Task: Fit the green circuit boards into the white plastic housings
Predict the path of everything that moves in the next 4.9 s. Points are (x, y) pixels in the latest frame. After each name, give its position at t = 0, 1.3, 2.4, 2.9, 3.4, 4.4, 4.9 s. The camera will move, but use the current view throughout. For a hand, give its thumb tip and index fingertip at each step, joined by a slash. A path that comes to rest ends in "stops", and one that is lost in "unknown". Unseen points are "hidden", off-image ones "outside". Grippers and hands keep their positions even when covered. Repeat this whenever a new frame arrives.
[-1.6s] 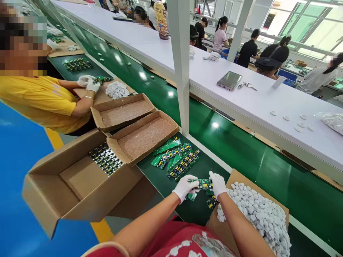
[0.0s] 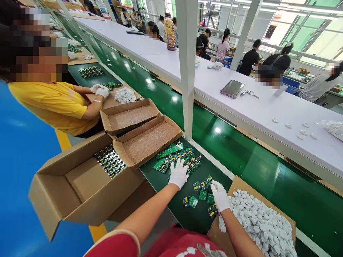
green circuit board strip: (192, 165) (201, 188) (204, 191) (205, 192) (206, 186) hidden hidden
green circuit board strip: hidden (191, 175) (191, 175) (191, 175) (191, 175) (195, 180) (201, 187)
left hand: (189, 175)/(191, 168) (199, 187)/(196, 183) (205, 191)/(202, 187) (205, 186)/(205, 188) (201, 177)/(203, 181) (198, 182)/(202, 178) (194, 173)/(191, 169)
right hand: (213, 185)/(212, 181) (212, 178)/(210, 180) (209, 181)/(208, 183) (207, 184)/(208, 187) (210, 183)/(209, 184) (216, 180)/(214, 179) (211, 183)/(212, 183)

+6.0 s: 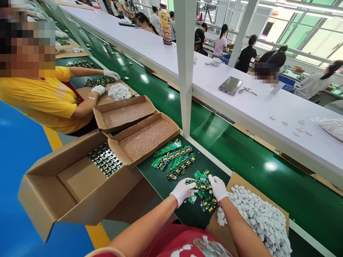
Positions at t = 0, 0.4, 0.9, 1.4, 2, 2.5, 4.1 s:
green circuit board strip: (202, 185) (203, 185) (207, 186) (210, 190) (201, 182) (203, 184) hidden
green circuit board strip: (181, 166) (181, 166) (181, 166) (181, 166) (181, 166) (181, 166) (202, 183)
left hand: (197, 183)/(194, 182) (196, 180)/(193, 180) (207, 184)/(200, 189) (211, 189)/(202, 192) (198, 172)/(199, 175) unknown
right hand: (209, 175)/(209, 183) (210, 175)/(207, 183) (209, 174)/(208, 183) (210, 181)/(206, 184) (205, 181)/(207, 177) (205, 181)/(204, 183) (214, 177)/(212, 181)

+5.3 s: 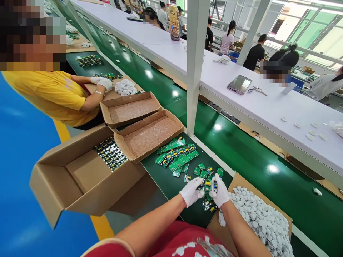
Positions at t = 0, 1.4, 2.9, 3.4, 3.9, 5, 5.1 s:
green circuit board strip: (184, 161) (204, 175) (203, 183) (207, 184) (207, 180) hidden hidden
green circuit board strip: (178, 153) (178, 153) (178, 153) (178, 153) (178, 153) (206, 179) (205, 179)
left hand: (204, 178)/(203, 181) (195, 179)/(195, 176) (201, 181)/(196, 178) (203, 179)/(201, 181) (202, 175)/(203, 173) (197, 187)/(199, 173) (198, 183)/(197, 170)
right hand: (215, 174)/(212, 183) (216, 175)/(219, 167) (213, 175)/(212, 178) (211, 177)/(210, 179) unknown

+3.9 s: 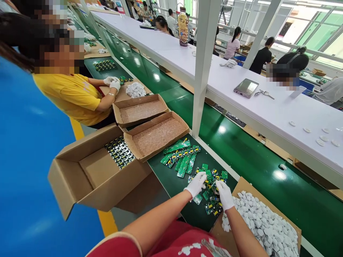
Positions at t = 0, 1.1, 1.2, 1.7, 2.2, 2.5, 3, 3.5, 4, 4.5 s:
green circuit board strip: (183, 153) (211, 181) (210, 181) (206, 183) (208, 184) (209, 189) (207, 189) hidden hidden hidden
green circuit board strip: (183, 166) (183, 166) (183, 166) (183, 166) (183, 166) (183, 166) (183, 166) (187, 155) (184, 159) (210, 184)
left hand: (206, 177)/(207, 175) (201, 188)/(204, 175) (202, 185)/(202, 172) (201, 181)/(197, 177) (204, 183)/(201, 180) (207, 183)/(205, 182) (207, 177)/(208, 184) (196, 169)/(195, 160) (187, 165)/(188, 159) (194, 171)/(196, 175)

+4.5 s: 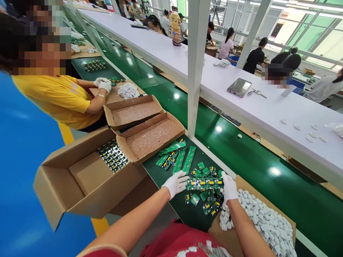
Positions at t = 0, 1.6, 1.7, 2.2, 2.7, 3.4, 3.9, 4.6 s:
green circuit board strip: (204, 183) (208, 185) (208, 185) (211, 189) hidden hidden hidden hidden
green circuit board strip: (189, 160) (189, 160) (189, 160) (189, 160) (189, 156) (191, 157) (200, 170) (205, 185)
left hand: (190, 171)/(192, 175) (202, 182)/(201, 180) (205, 184)/(204, 181) (206, 181)/(207, 186) (197, 162)/(197, 158) (194, 155)/(191, 151) (200, 169)/(206, 164) (196, 180)/(194, 177)
right hand: (222, 172)/(221, 179) (217, 174)/(216, 184) (213, 176)/(216, 185) (216, 177)/(212, 189) (216, 181)/(215, 176) (213, 185)/(212, 179) (220, 172)/(223, 163) (220, 171)/(218, 181)

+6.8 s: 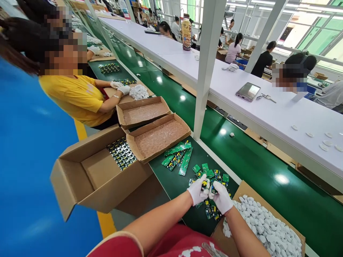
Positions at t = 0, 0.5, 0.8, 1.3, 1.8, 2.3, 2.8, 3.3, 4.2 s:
green circuit board strip: (185, 161) (186, 157) (188, 156) (189, 157) (190, 157) (195, 175) (209, 188) (200, 183) (205, 187)
left hand: (207, 173)/(209, 182) (190, 168)/(192, 163) (192, 166)/(193, 157) (192, 165)/(185, 153) (196, 164)/(186, 154) (195, 178)/(198, 173) (191, 179)/(197, 184) (193, 182)/(190, 180) (205, 187)/(202, 185)
right hand: (214, 181)/(213, 189) (212, 186)/(212, 180) (211, 187)/(210, 181) (211, 189)/(209, 184) (211, 190)/(209, 185) (221, 180)/(220, 174) (226, 171)/(223, 176) unknown

